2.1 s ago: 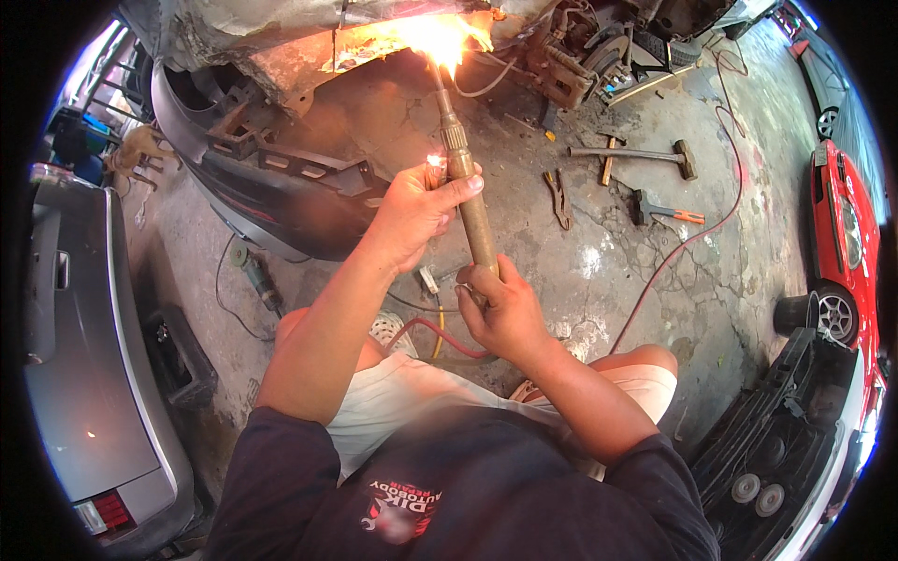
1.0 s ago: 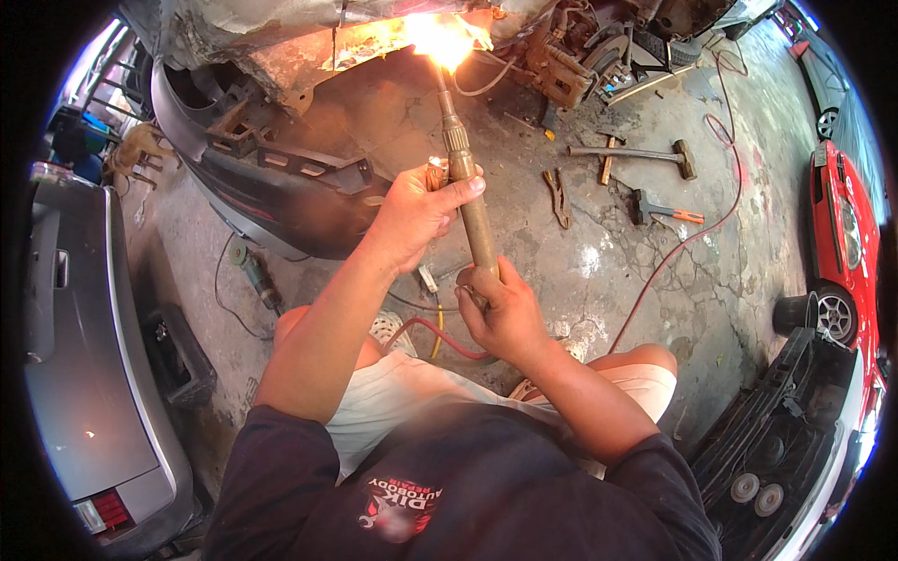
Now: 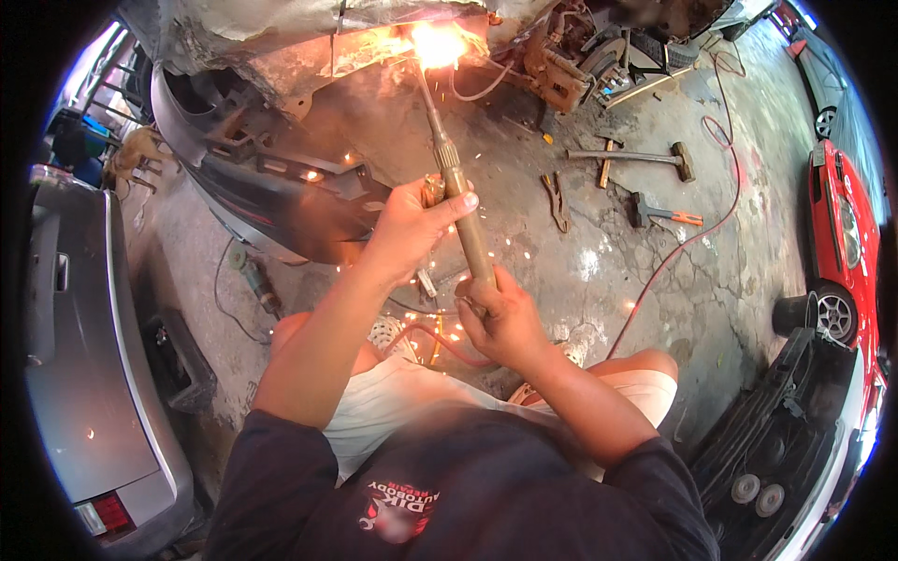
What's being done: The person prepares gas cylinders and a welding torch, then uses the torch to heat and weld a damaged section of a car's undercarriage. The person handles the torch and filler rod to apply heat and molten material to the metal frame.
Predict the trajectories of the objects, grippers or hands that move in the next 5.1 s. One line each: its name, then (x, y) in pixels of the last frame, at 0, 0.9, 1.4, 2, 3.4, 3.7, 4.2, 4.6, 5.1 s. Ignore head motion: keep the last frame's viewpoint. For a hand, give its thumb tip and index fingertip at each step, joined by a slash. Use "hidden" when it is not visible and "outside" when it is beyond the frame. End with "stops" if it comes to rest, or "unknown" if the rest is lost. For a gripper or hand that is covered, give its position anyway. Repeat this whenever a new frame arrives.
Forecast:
brass gas welding torch: (463, 212) (483, 215) (479, 210) (478, 206) (485, 212) (482, 215) (506, 213) (509, 207) (505, 206)
left hand: (476, 200)/(473, 193) (498, 208)/(494, 197) (492, 202)/(491, 191) (491, 198)/(488, 187) (500, 202)/(494, 192) (496, 207)/(493, 197) (514, 205)/(514, 198) (516, 195)/(518, 187) (512, 196)/(514, 186)
right hand: (466, 307)/(466, 296) (472, 309)/(473, 297) (470, 305)/(470, 294) (468, 305)/(468, 291) (470, 305)/(472, 293) (470, 311)/(470, 297) (514, 333)/(510, 313) (506, 316)/(506, 299) (503, 315)/(502, 298)

